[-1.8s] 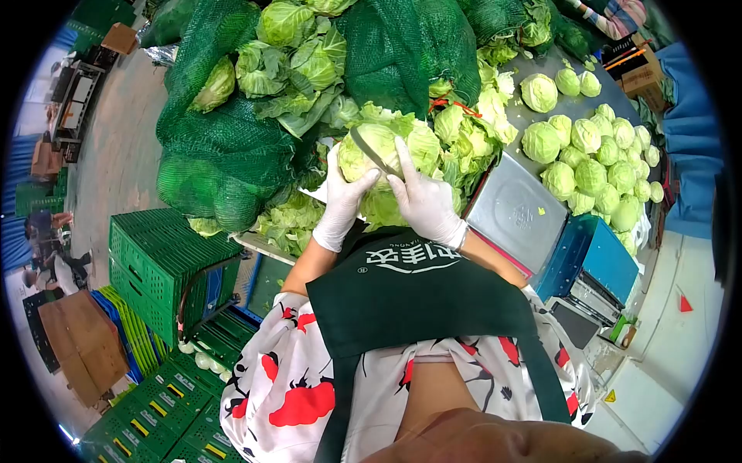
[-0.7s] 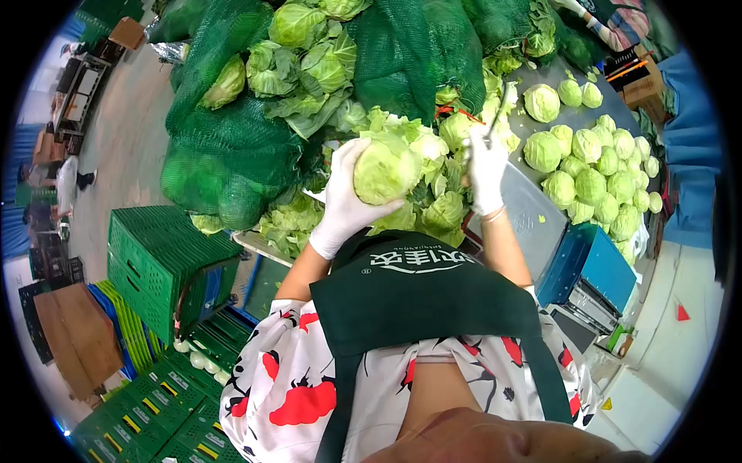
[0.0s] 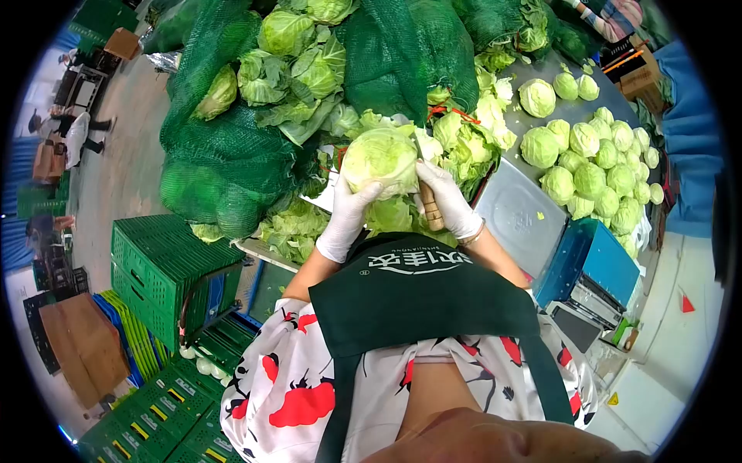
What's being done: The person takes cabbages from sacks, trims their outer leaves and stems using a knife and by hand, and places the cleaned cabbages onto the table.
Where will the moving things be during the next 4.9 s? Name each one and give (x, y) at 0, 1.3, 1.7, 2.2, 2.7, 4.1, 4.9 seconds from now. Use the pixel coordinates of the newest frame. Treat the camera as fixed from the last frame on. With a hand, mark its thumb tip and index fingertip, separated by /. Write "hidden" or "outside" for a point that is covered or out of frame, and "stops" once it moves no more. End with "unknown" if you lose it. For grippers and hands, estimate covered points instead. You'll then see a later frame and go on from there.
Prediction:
curved knife with wooden handle: (424, 185) (413, 151) (382, 164) (416, 153) (446, 143) hidden hidden
large pale green cabbage: (380, 163) (376, 188) (364, 167) (363, 180) (354, 169) (570, 146) (572, 155)
heap of loose cabbage leaves: (441, 156) (441, 156) (441, 156) (441, 156) (441, 156) (441, 156) (397, 163)
left hand: (380, 182)/(367, 147) (370, 191)/(363, 159) (361, 176)/(350, 150) (355, 193)/(352, 156) (323, 176)/(354, 149) (358, 182)/(351, 160) (428, 207)/(431, 201)
right hand: (416, 163)/(402, 166) (407, 165)/(410, 157) (397, 183)/(403, 144) (423, 151)/(418, 134) (425, 160)/(435, 132) (562, 144)/(588, 146) (448, 151)/(465, 138)

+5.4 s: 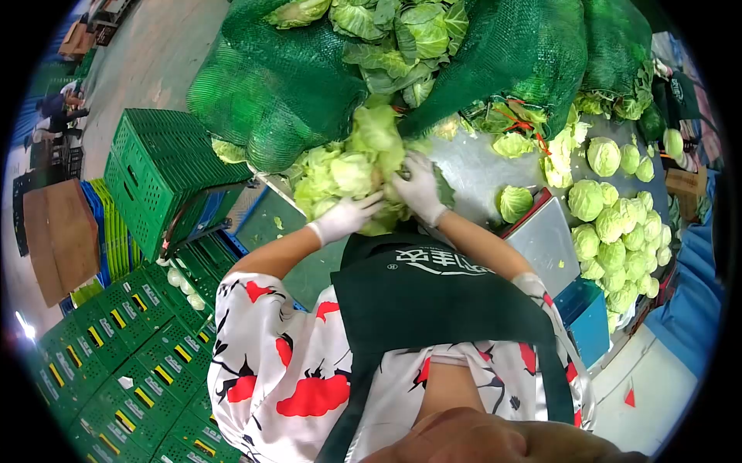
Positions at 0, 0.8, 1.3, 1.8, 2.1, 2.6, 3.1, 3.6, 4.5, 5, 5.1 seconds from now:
curved knife with wooden handle: hidden (462, 165) (447, 159) (427, 152) (467, 140) (492, 182) (484, 208) (493, 194) hidden hidden hidden
small green cabbage: (423, 30) (423, 30) (423, 30) (423, 30) (434, 27) (425, 39) (466, 156) (445, 164) (442, 165) (432, 172) (433, 173)
heap of loose cabbage leaves: (357, 171) (364, 175) (326, 178) stops
left hand: (360, 219)/(371, 213) (295, 177)/(287, 163) (305, 187)/(297, 185) (372, 141)/(377, 126) (441, 35)/(442, 4) (433, 66)/(429, 12) (457, 122)/(481, 136) (461, 180)/(437, 151) (460, 175)/(445, 153) (445, 180)/(426, 157) (445, 182)/(427, 155)
right hand: (394, 173)/(399, 161) (455, 169)/(459, 160) (362, 199)/(360, 200) (410, 156)/(404, 143) (451, 137)/(446, 123) (481, 183)/(474, 172) (475, 212)/(471, 204) (484, 210)/(491, 206) (471, 190)/(477, 187) (464, 182)/(468, 171) (471, 181)/(468, 176)

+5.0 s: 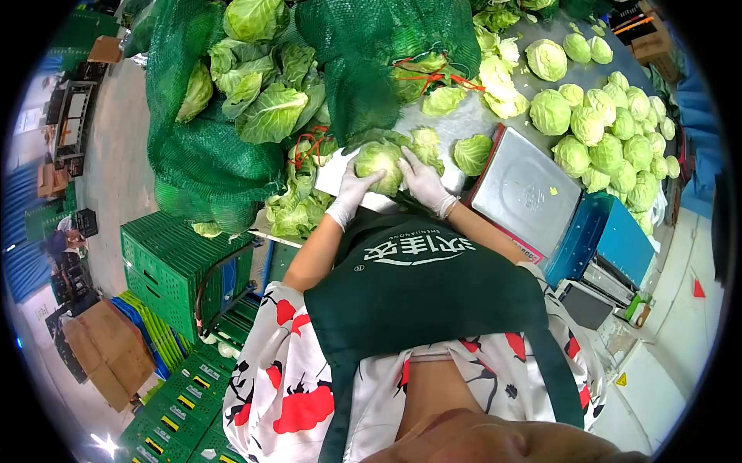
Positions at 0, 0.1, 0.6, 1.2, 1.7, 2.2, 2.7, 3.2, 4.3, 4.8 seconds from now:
left hand: (383, 170)/(362, 157) (385, 171)/(363, 154) (388, 167)/(368, 151) (382, 176)/(358, 167) (381, 167)/(351, 141) (373, 192)/(349, 150) (390, 184)/(354, 145) (383, 191)/(361, 151) (393, 185)/(359, 152) (382, 185)/(358, 161)
right hand: (400, 163)/(404, 150) (411, 158)/(411, 153) (399, 160)/(403, 147) (398, 174)/(398, 159) (422, 164)/(423, 155) (446, 146)/(449, 141) (396, 165)/(399, 151) (387, 161)/(390, 148) (392, 169)/(398, 147) (406, 146)/(406, 139)

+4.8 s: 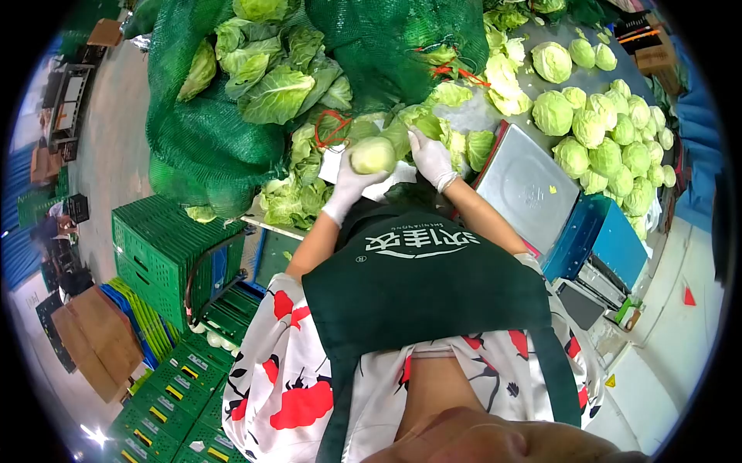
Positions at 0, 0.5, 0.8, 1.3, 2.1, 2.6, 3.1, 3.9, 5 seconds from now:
curved knife with wooden handle: (397, 141) (407, 130) (405, 129) (388, 154) hidden hidden (423, 135) (461, 120) (373, 171)
small green cabbage: (373, 156) (374, 152) (390, 152) (384, 151) (382, 145) (373, 159) (364, 144) (343, 146) (368, 161)
left hand: (384, 174)/(361, 148) (337, 141)/(384, 142) (385, 188)/(346, 116) (400, 170)/(361, 145) (403, 157)/(372, 138) (374, 168)/(367, 147) (362, 163)/(350, 129) (306, 150)/(341, 120) (366, 175)/(369, 139)
right hand: (411, 135)/(411, 129) (397, 153)/(396, 130) (418, 131)/(398, 151) (400, 165)/(404, 140) (400, 145)/(407, 132) (434, 135)/(434, 138) (409, 149)/(423, 129) (430, 142)/(434, 134) (396, 183)/(392, 136)

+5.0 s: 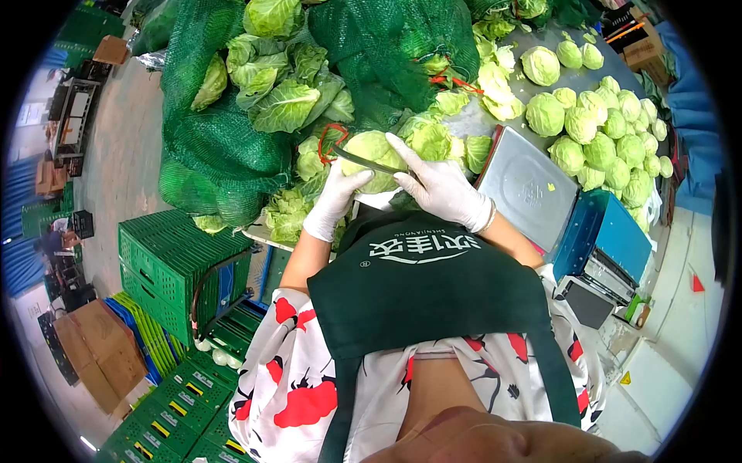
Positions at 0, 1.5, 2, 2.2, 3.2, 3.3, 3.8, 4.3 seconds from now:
curved knife with wooden handle: (377, 167) hidden hidden hidden (555, 117) (549, 117) (539, 125) hidden
small green cabbage: (372, 161) (395, 161) (580, 119) (616, 139) hidden hidden hidden hidden
leafy green cabbage: (272, 16) (272, 16) (272, 16) (272, 16) (276, 4) (275, 9) (278, 12) (382, 153)
left hand: (371, 172)/(372, 141) (387, 161)/(393, 148) (440, 153)/(435, 127) (423, 151)/(422, 133) (300, 9)/(254, 6) (299, 12)/(251, 4) (295, 25)/(240, 2) (393, 176)/(358, 132)
right hand: (399, 177)/(393, 134) (426, 167)/(439, 125) (583, 126)/(582, 129) (633, 138)/(621, 142) (544, 120)/(540, 116) (537, 123)/(534, 118) (525, 134)/(522, 126) (434, 162)/(435, 144)

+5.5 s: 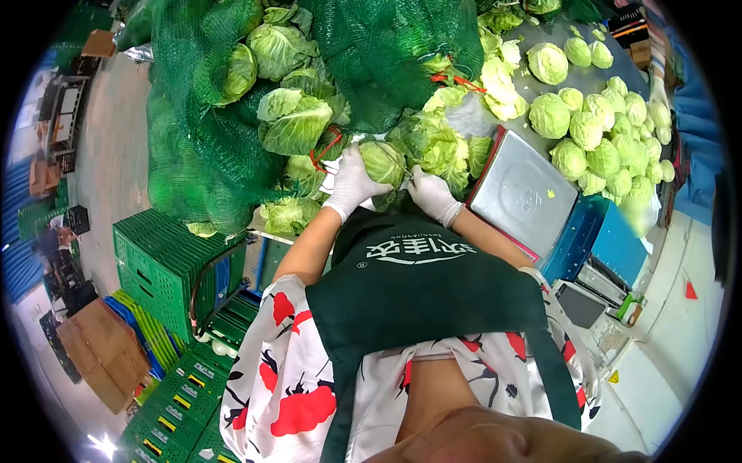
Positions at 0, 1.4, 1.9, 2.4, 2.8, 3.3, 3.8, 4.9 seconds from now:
leafy green cabbage: (380, 166) (338, 188) (367, 179) (371, 166) (369, 171) (358, 173) (366, 168) (364, 169)
left hand: (387, 188)/(353, 141) (317, 192)/(325, 189) (359, 179)/(343, 157) (385, 186)/(347, 158) (376, 184)/(345, 157) (370, 190)/(335, 164) (374, 192)/(336, 155) (373, 191)/(337, 156)
right hand: (408, 182)/(416, 177) (415, 176)/(418, 164) (389, 171)/(389, 157) (391, 172)/(395, 152) (398, 149)/(394, 139) (412, 152)/(418, 141) (387, 153)/(393, 132) (387, 157)/(390, 140)

